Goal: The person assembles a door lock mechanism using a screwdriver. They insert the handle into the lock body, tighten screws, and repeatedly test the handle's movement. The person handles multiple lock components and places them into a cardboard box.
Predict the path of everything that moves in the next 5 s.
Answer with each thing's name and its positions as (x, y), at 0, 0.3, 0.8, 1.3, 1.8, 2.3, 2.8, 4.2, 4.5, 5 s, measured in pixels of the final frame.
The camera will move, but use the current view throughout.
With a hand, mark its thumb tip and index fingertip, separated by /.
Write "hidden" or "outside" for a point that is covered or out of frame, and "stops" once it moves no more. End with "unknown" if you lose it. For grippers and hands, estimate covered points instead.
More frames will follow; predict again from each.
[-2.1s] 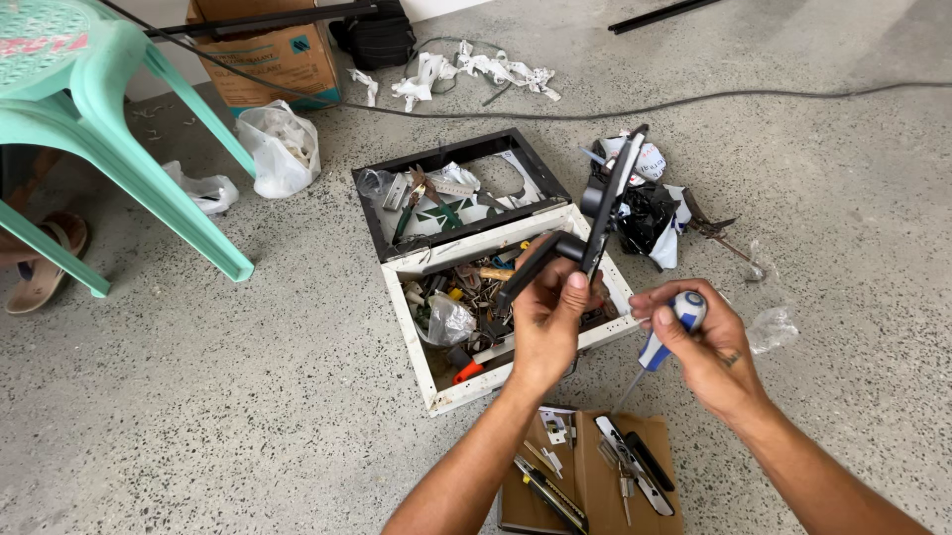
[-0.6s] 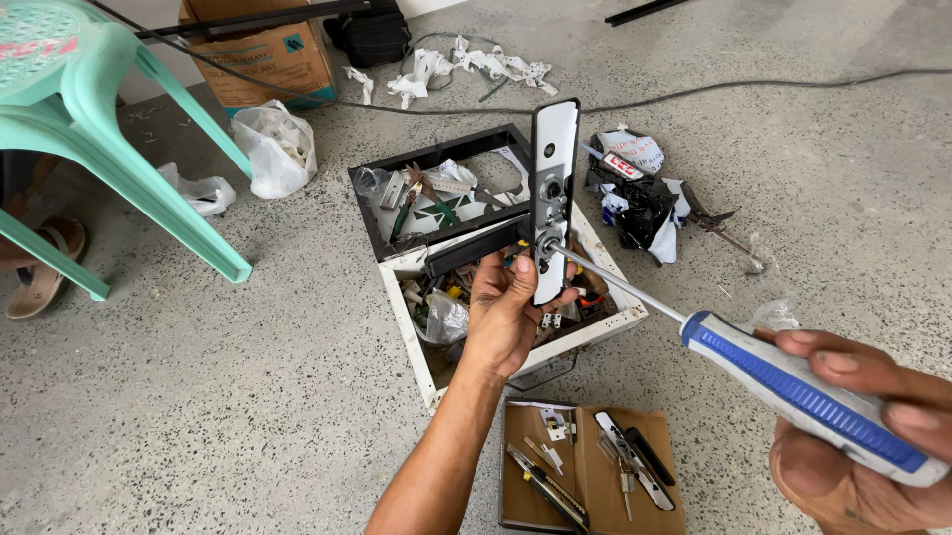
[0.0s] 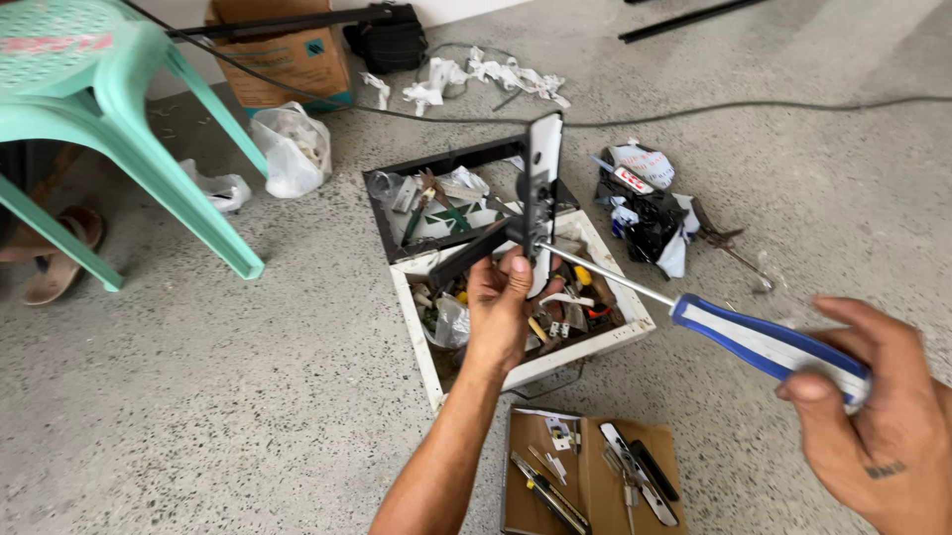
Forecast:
blue and gray screwdriver: (699, 315) (709, 316) (707, 358) (725, 343) (725, 343) (737, 353) (735, 349) (708, 364) (696, 385) (622, 409)
black door handle with thumb-turn plate: (538, 211) (562, 202) (595, 208) (610, 204) (609, 198) (624, 206) (612, 201) (620, 208) (622, 224) (552, 262)
left hand: (522, 262)/(518, 234) (540, 254)/(528, 217) (559, 258)/(544, 211) (574, 264)/(551, 219) (573, 260)/(550, 212) (583, 264)/(556, 214) (572, 264)/(554, 218) (563, 265)/(544, 212) (567, 268)/(556, 221) (481, 238)/(523, 247)
right hand: (787, 365)/(833, 308) (747, 367)/(787, 320) (776, 419)/(798, 387) (797, 401)/(816, 364) (813, 390)/(822, 363) (836, 396)/(831, 377) (826, 412)/(836, 380) (754, 419)/(762, 387) (714, 444)/(711, 401) (629, 457)/(634, 395)

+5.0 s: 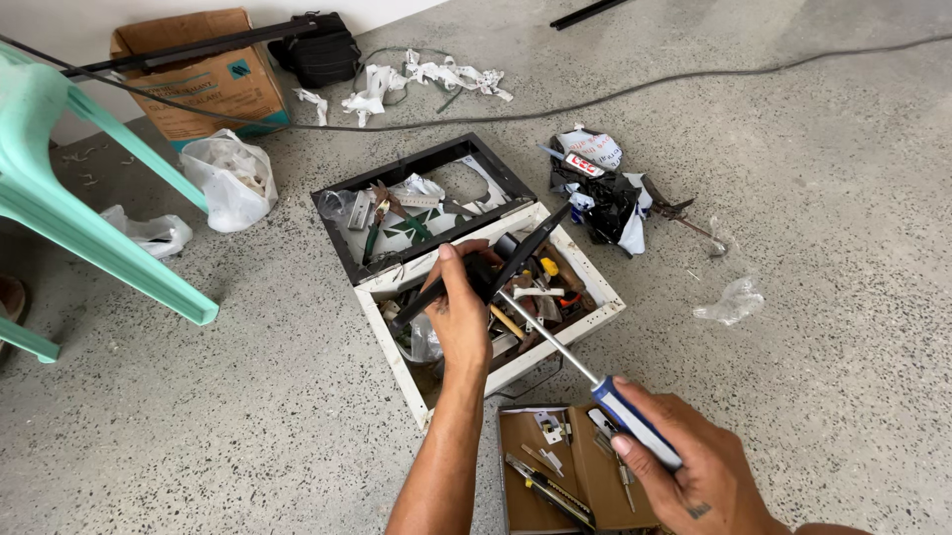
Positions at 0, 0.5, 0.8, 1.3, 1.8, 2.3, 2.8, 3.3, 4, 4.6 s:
blue and gray screwdriver: (607, 394) (609, 404) (610, 392) (599, 404) (594, 423) (595, 435) (592, 441) (585, 446) (584, 432) (647, 391)
black door handle with thumb-turn plate: (518, 260) (502, 269) (526, 267) (530, 266) (534, 287) (520, 294) (502, 293) (493, 296) (495, 280) (355, 219)
left hand: (444, 247)/(488, 249) (440, 253)/(481, 252) (444, 252)/(484, 246) (446, 237)/(488, 239) (457, 251)/(493, 256) (454, 259)/(488, 263) (447, 262)/(486, 263) (443, 268)/(484, 267) (465, 256)/(484, 243) (336, 226)/(368, 219)
right hand: (621, 440)/(617, 378) (664, 443)/(612, 413) (625, 441)/(624, 393) (607, 466)/(612, 399) (587, 484)/(592, 390) (599, 509)/(588, 413) (602, 520)/(595, 426) (599, 528)/(586, 426) (602, 508)/(585, 418) (695, 457)/(672, 388)

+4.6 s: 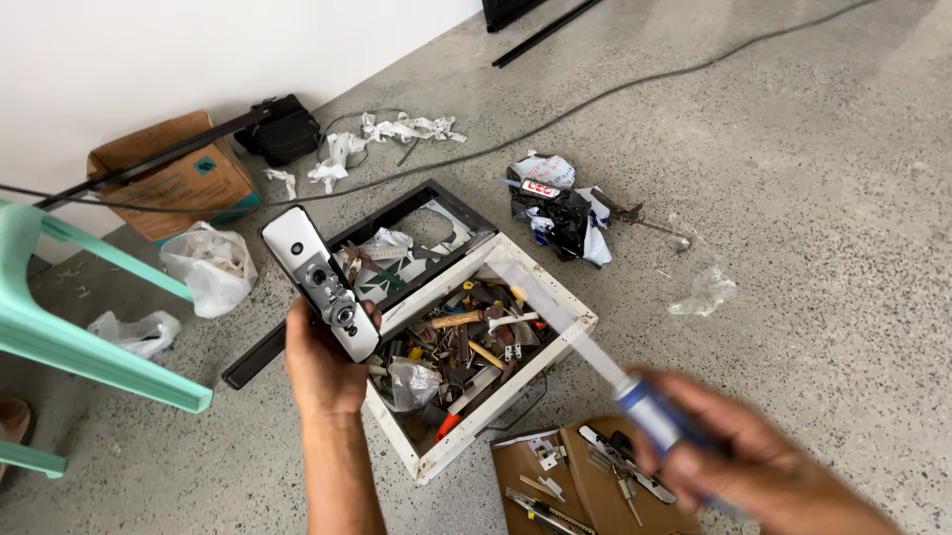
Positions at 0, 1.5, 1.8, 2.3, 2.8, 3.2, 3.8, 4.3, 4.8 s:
blue and gray screwdriver: (635, 397) (782, 518) stops
black door handle with thumb-turn plate: (318, 287) (306, 290) (299, 296) (280, 289) (290, 283) (293, 279) (279, 317) (388, 300) (388, 297)
left hand: (301, 297)/(331, 284) (294, 310)/(329, 298) (284, 315)/(311, 298) (280, 316)/(316, 299) (279, 315)/(319, 300) (281, 312)/(328, 296) (227, 332)/(285, 321) (363, 309)/(387, 289) (373, 319)/(401, 311)
right hand: (679, 457)/(651, 391) (648, 511)/(625, 474) (633, 466)/(603, 448) (601, 489)/(570, 408) (608, 481)/(573, 402) (609, 471)/(578, 388) (630, 467)/(633, 449) (633, 484)/(637, 468) (627, 480)/(630, 461)

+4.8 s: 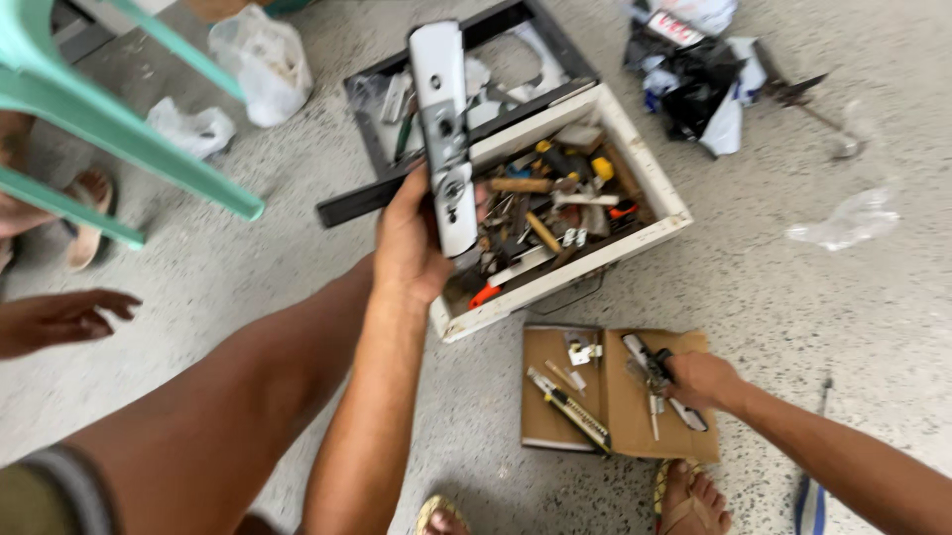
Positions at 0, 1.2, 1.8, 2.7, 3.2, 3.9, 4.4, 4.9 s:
black door handle with thumb-turn plate: (443, 143) (562, 94) (581, 119) (558, 203) (614, 349) (660, 320) (684, 338) (710, 339)
black door handle with keyhole plate: (663, 380) (682, 318) (684, 330) (685, 345) (739, 372) (768, 317) (822, 350) (761, 349)
left hand: (423, 165)/(455, 163) (534, 103)/(547, 94) (557, 125)/(577, 122) (540, 215)/(548, 216) (608, 366)/(608, 349) (637, 331)/(649, 312) (649, 321)/(673, 314) (691, 358)/(698, 330)
right hand: (651, 390)/(661, 374) (653, 312)/(657, 310) (667, 323)/(671, 323) (662, 353)/(662, 326) (722, 380)/(727, 357) (751, 360)/(753, 317) (778, 362)/(800, 344) (745, 367)/(735, 358)

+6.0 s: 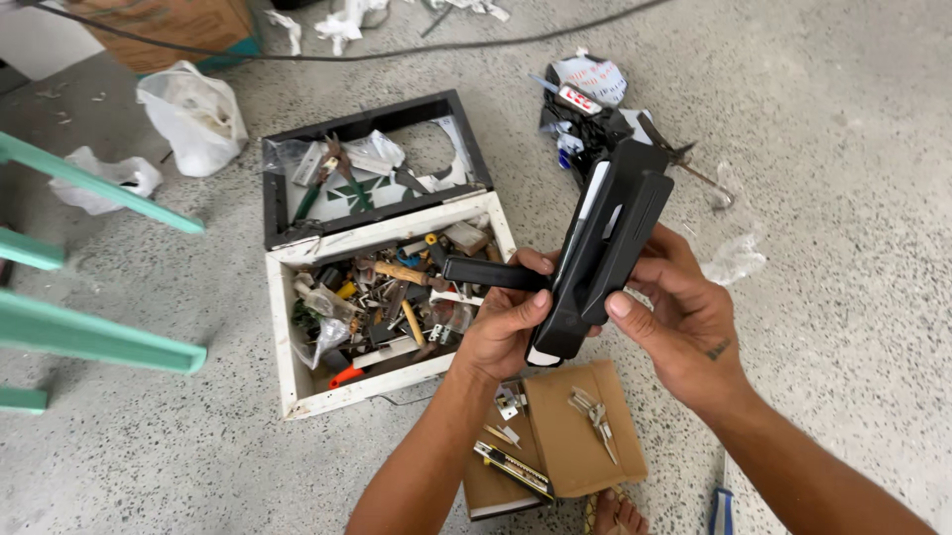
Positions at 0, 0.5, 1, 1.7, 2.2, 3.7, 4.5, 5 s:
black door handle with thumb-turn plate: (567, 265) (515, 233) (479, 223) (512, 198) (512, 190) (477, 282) (464, 434) (415, 463)
black door handle with keyhole plate: (607, 250) (571, 206) (547, 188) (583, 162) (578, 167) (626, 215) (595, 255) (552, 269)
left hand: (545, 297)/(546, 271) (521, 266)/(520, 236) (499, 254)/(497, 218) (551, 256)/(527, 227) (556, 255)/(520, 226) (499, 290)/(471, 278) (476, 458)/(467, 418) (430, 474)/(420, 445)
right hand: (616, 303)/(607, 272) (595, 257)/(579, 241) (575, 246)/(556, 231) (587, 214)/(586, 166) (590, 208)/(586, 176) (665, 195)/(616, 187) (593, 233)/(562, 250) (541, 243)/(518, 260)

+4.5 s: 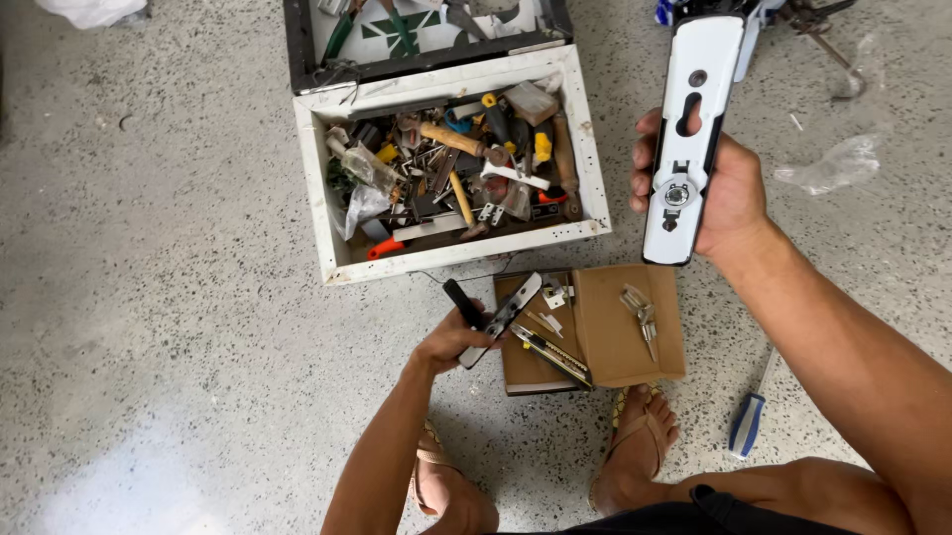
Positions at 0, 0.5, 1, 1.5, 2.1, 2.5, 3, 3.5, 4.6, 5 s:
blue and gray screwdriver: (754, 398) (754, 398) (754, 398) (754, 398) (754, 398) (750, 402) (797, 366) (744, 333) (706, 329) (719, 297)
black door handle with thumb-turn plate: (500, 320) (446, 340) (501, 332) (550, 335) (558, 332) stops
black door handle with keyhole plate: (689, 141) (630, 154) (636, 156) (634, 177) (635, 220) (636, 198) (578, 148) (628, 150) (646, 163) (604, 151)
left hand: (506, 342)/(498, 304) (458, 351)/(448, 324) (490, 350)/(491, 311) (518, 336)/(512, 320) (595, 196)/(628, 219) (601, 178)/(635, 216) (544, 139)/(581, 155) (568, 149)/(597, 137) (582, 162)/(597, 152) (559, 158)/(577, 153)
right hand: (696, 111)/(647, 131) (626, 119)/(589, 139) (631, 122)/(597, 137) (635, 139)/(597, 155) (692, 222)/(685, 177) (700, 394)/(768, 375) (843, 426)/(841, 368) (798, 384)/(775, 330) (694, 378)/(699, 318) (789, 313)/(731, 302)

